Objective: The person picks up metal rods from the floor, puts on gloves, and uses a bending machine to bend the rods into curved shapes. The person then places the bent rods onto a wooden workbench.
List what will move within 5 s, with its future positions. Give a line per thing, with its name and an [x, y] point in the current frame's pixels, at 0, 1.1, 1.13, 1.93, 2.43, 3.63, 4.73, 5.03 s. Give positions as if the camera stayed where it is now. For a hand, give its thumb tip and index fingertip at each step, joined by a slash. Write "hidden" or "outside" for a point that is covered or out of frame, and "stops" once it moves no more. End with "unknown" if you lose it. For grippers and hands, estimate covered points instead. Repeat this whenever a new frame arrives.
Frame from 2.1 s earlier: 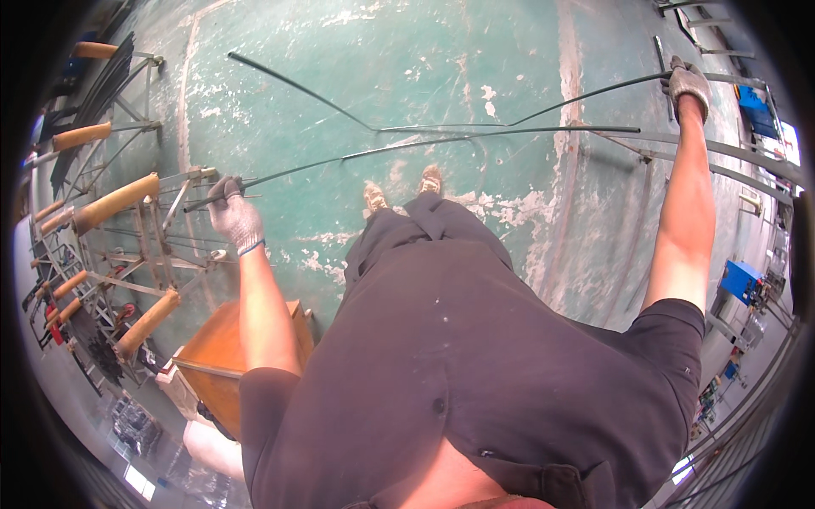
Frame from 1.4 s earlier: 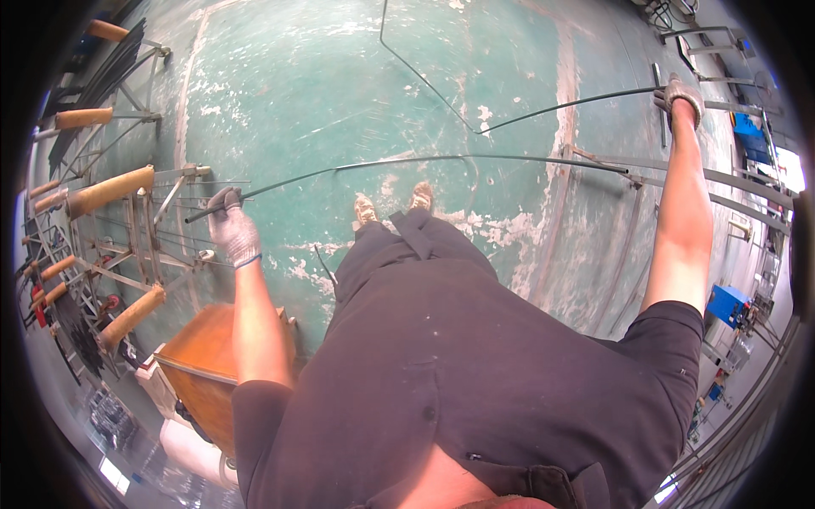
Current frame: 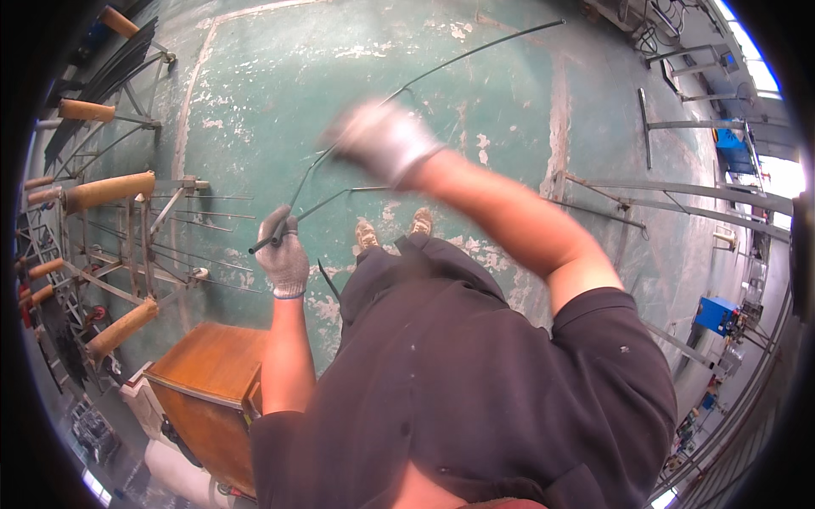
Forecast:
U-shaped bent dark metal rod: [385, 190] [418, 182] [420, 182] [443, 193] [443, 191] [444, 187] [439, 173] [427, 179]
U-shaped bent dark metal rod: [357, 125] [412, 138] [415, 139] [443, 191] [443, 189] [445, 186] [439, 172] [428, 178]
left hand: [291, 220]/[286, 210] [278, 199]/[272, 193] [277, 198]/[271, 191] [267, 173]/[266, 169] [267, 171]/[265, 169] [231, 178]/[228, 173] stops
right hand: [343, 152]/[337, 144] [615, 127]/[616, 127] [618, 136]/[619, 136] [633, 231]/[633, 225] [578, 227]/[589, 212] [551, 195]/[549, 199] stops

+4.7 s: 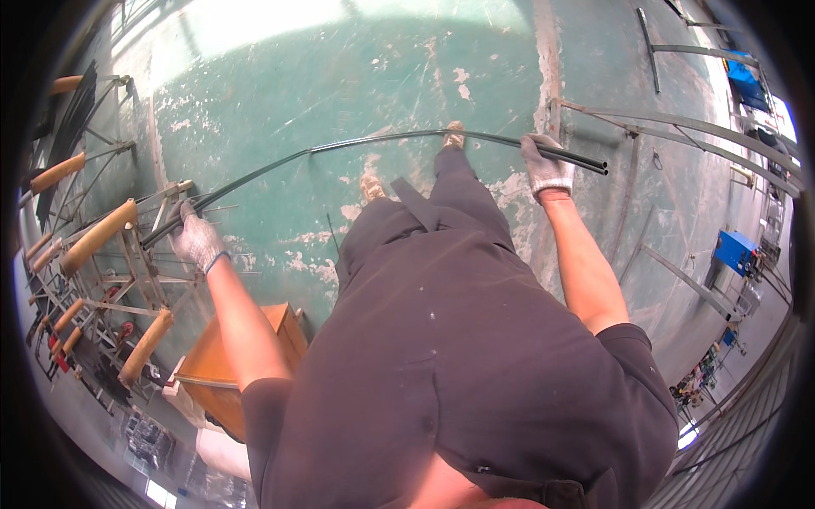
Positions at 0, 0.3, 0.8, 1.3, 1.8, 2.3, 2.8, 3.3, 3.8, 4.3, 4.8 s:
U-shaped bent dark metal rod: [378, 139] [371, 145] [369, 151] [373, 146] [366, 150] [367, 152] [379, 151] [380, 153] [354, 162] [360, 164] [295, 199]
U-shaped bent dark metal rod: [378, 137] [367, 147] [364, 157] [372, 148] [361, 155] [361, 159] [381, 156] [382, 159] [343, 175] [351, 178] [282, 224]
left hand: [186, 202]/[181, 202] [187, 199]/[180, 198] [194, 204]/[187, 203] [191, 203]/[190, 204] [190, 201]/[182, 201] [189, 201]/[185, 200] [182, 201]/[177, 200] [177, 204]/[174, 202] [190, 197]/[184, 194] [206, 235]/[204, 235] [191, 320]/[192, 319]
right hand: [523, 140]/[525, 139] [525, 140]/[526, 140] [527, 143]/[528, 142] [520, 147]/[522, 148] [525, 143]/[526, 143] [525, 143]/[527, 142] [519, 142]/[524, 134] [518, 143]/[526, 131] [525, 133]/[528, 124] [512, 105]/[511, 106] [386, 41]/[393, 44]

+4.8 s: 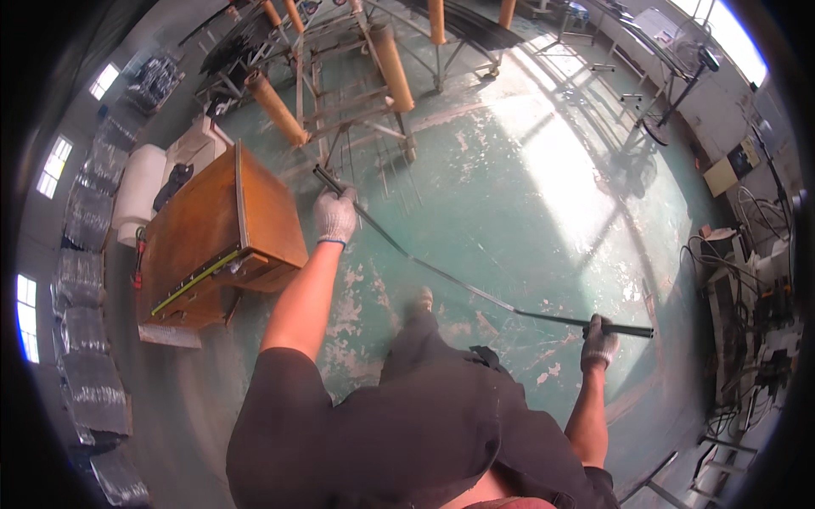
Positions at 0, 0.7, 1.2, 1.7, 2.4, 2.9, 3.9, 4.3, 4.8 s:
U-shaped bent dark metal rod: [462, 284] [410, 216] [391, 216] [377, 205] [379, 178] [384, 177] [408, 207] stops
U-shaped bent dark metal rod: [462, 284] [391, 194] [369, 181] [359, 174] [364, 147] [369, 145] [377, 170] [348, 197] [286, 216]
left hand: [352, 188]/[350, 188] [282, 162]/[281, 166] [261, 177]/[259, 182] [247, 174]/[246, 178] [270, 135]/[268, 139] [271, 126]/[269, 132] [274, 191]/[275, 193] [247, 205]/[246, 206] [177, 219]/[180, 219]
right hand: [596, 316]/[593, 320] [521, 149]/[522, 156] [485, 126]/[488, 133] [455, 122]/[457, 129] [454, 100]/[457, 107] [458, 97]/[465, 99] [474, 145]/[474, 147] [498, 146]/[496, 141] [457, 33]/[462, 39]

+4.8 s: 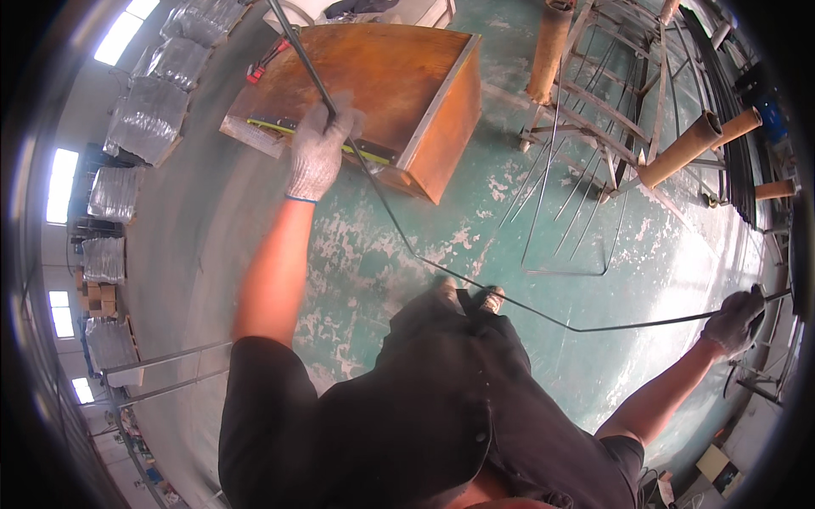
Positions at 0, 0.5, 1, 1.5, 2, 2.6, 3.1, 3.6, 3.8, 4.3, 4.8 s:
U-shaped bent dark metal rod: [494, 291] [345, 256] [347, 218] [407, 139] [435, 94] [454, 90] [460, 102] stops
left hand: [344, 112]/[348, 106] [271, 139]/[277, 142] [239, 134]/[241, 138] [280, 150]/[279, 150] [337, 137]/[333, 135] [419, 136]/[416, 139] [431, 139]/[424, 141] stops

